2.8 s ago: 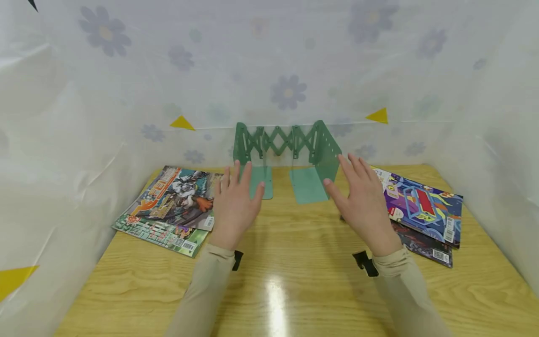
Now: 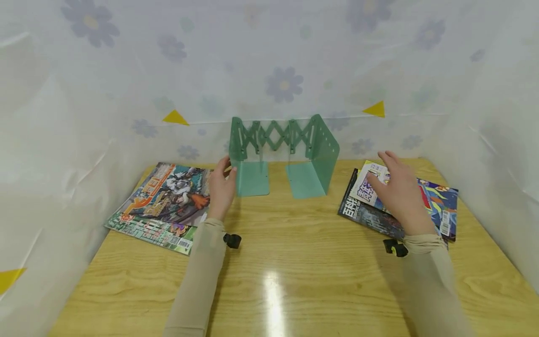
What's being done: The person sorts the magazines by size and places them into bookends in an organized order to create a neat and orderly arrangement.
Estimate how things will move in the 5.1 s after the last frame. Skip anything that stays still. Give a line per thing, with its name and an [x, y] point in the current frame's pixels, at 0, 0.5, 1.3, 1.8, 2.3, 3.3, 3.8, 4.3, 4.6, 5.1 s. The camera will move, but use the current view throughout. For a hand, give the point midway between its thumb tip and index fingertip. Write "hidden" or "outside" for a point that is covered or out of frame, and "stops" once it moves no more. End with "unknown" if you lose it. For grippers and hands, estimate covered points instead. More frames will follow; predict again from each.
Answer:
right hand: [377, 162] [400, 173] [388, 193] [384, 202] [381, 204] [385, 206] [388, 201] stops

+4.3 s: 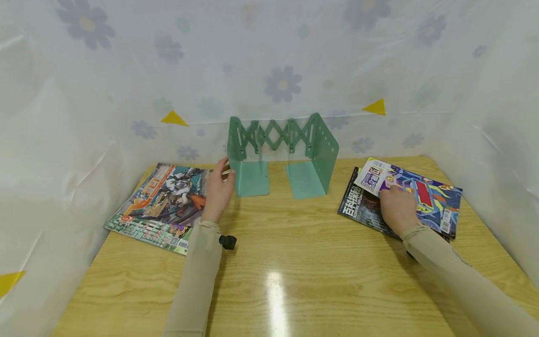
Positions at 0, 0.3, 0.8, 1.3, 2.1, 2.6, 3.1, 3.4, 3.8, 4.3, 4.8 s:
colorful blue magazine with yellow back cover: [409, 192] [410, 192] [413, 192] [410, 191] [392, 156] [389, 156] [393, 157] [392, 160] [386, 162] [387, 167] [379, 171]
right hand: [389, 199] [389, 199] [391, 198] [395, 188] [400, 172] [401, 173] [405, 174] [405, 176] [397, 180] [403, 194] [390, 188]

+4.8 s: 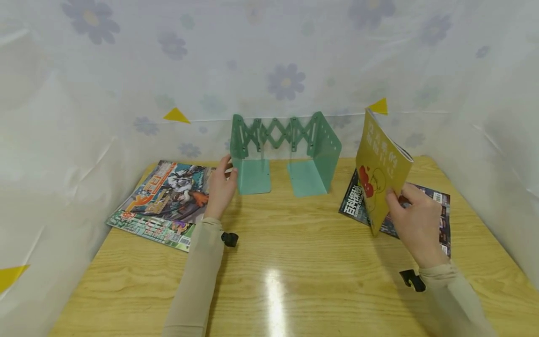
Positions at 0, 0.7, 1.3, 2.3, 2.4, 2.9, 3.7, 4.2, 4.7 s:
colorful blue magazine with yellow back cover: [382, 171] [376, 183] [362, 190] [339, 183] [336, 180] [326, 167] [318, 159] [314, 156] [312, 152]
right hand: [392, 189] [391, 206] [379, 211] [356, 203] [353, 199] [341, 185] [329, 174] [323, 165] [320, 161]

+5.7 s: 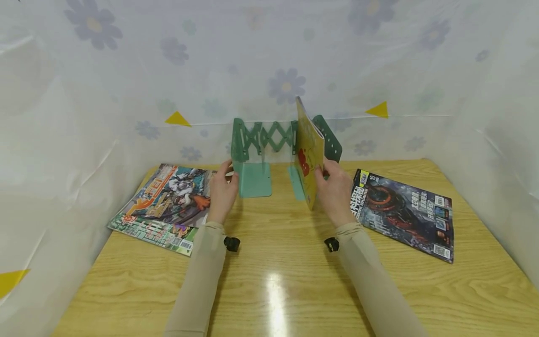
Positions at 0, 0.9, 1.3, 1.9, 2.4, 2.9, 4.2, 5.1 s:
colorful blue magazine with yellow back cover: [310, 153] [300, 149] [299, 148] [297, 148] stops
right hand: [318, 161] [309, 155] [305, 157] [302, 161] [299, 162] [298, 163] [300, 171] [295, 173]

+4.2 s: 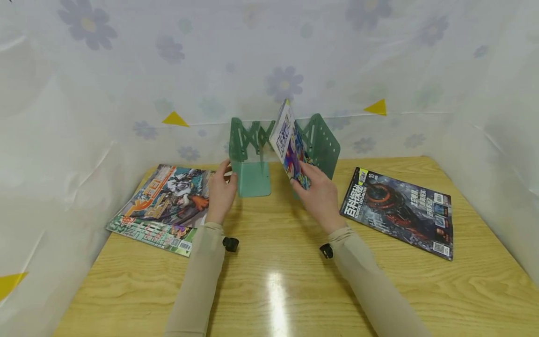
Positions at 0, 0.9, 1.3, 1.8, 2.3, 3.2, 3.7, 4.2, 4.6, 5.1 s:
right hand: [298, 170] [293, 173] [293, 171] [298, 169] [299, 170] [321, 173] [352, 180] [367, 197] [371, 211] [375, 215]

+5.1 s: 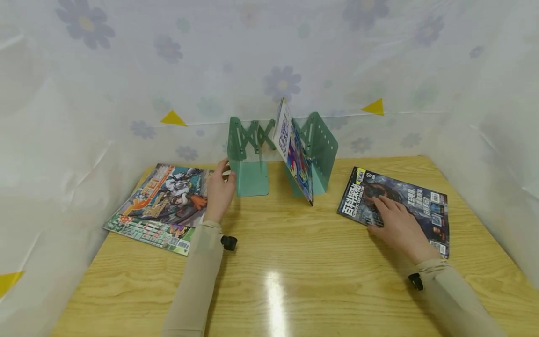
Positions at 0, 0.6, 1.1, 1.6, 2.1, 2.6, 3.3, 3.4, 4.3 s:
dark magazine with green back cover: [395, 208] [395, 207] [398, 206] [401, 206] [402, 206] [405, 207] [406, 204] [404, 204] [388, 182]
right hand: [372, 214] [372, 218] [372, 212] [371, 216] [377, 212] [375, 213] [376, 214] [374, 211] [384, 194]

